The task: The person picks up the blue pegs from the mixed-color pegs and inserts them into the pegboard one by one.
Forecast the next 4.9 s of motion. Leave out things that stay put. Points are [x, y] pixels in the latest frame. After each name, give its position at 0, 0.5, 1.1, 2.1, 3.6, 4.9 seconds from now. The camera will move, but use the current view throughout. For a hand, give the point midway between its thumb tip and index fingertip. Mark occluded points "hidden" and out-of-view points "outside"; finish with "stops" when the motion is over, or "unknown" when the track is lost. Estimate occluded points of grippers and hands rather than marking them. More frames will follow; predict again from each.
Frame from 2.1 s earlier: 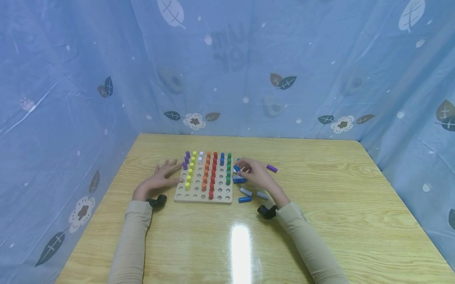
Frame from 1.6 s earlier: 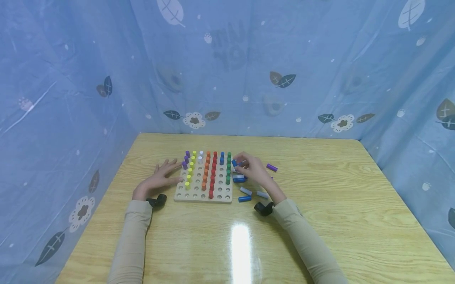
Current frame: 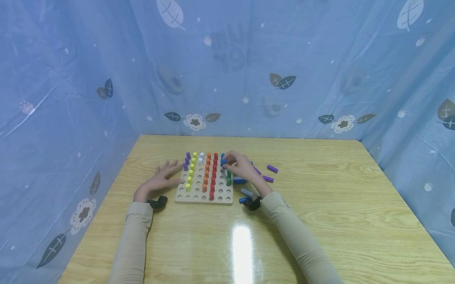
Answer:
right hand: [224, 163] [223, 166] [222, 166] [224, 167] [238, 167] [246, 184]

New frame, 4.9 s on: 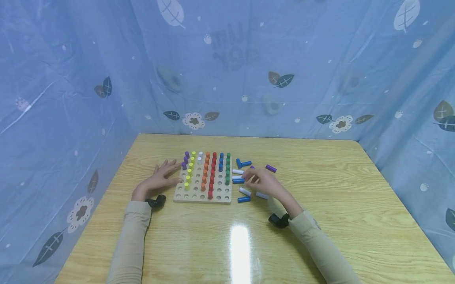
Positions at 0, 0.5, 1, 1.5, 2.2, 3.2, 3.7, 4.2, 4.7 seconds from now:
blue peg: [244, 200] [244, 200] [244, 200] [243, 200] [242, 202] [239, 193] [235, 183] [231, 177] [227, 169]
right hand: [245, 183] [244, 191] [244, 196] [243, 201] [243, 204] [239, 194] [233, 185] [230, 178] [227, 171]

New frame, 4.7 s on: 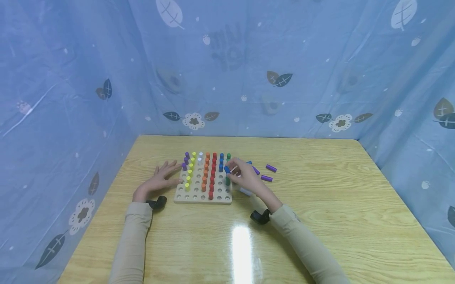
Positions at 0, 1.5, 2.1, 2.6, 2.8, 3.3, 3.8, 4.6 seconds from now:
right hand: [227, 171] [223, 166] [221, 168] [220, 171] [219, 171] [220, 171] [222, 170] [230, 158]

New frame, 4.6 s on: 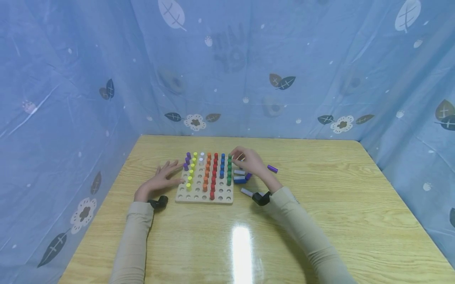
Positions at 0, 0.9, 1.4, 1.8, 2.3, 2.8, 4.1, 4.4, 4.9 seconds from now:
blue peg: [248, 164] [248, 164] [248, 164] [248, 164] [246, 164] [247, 164] [249, 156] [246, 155] [239, 155]
right hand: [232, 159] [243, 157] [245, 159] [247, 163] [248, 166] [249, 165] [250, 157] [246, 156] [238, 156]

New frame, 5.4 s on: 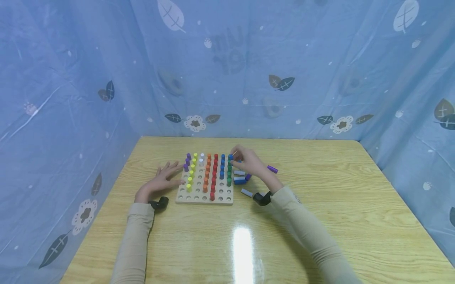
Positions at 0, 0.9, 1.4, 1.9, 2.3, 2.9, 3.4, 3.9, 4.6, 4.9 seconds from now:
blue peg: [231, 158] [225, 166] [223, 172] [223, 174] [222, 178] [222, 182] stops
right hand: [231, 159] [224, 168] [224, 174] [223, 177] [222, 180] [222, 182] [223, 181] [226, 176] [234, 165] [238, 164]

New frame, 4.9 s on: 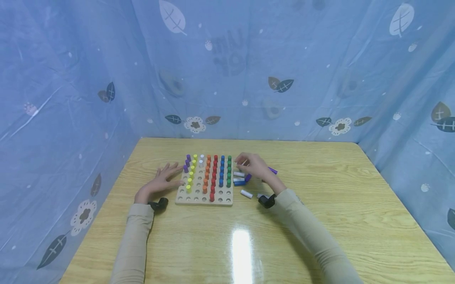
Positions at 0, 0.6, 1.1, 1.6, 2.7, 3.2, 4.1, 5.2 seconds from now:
blue peg: [240, 164] [240, 164] [240, 164] [240, 165] [241, 163] [241, 160] [237, 160] [230, 169]
right hand: [237, 165] [241, 164] [241, 163] [240, 164] [242, 164] [241, 160] [237, 159] [229, 171]

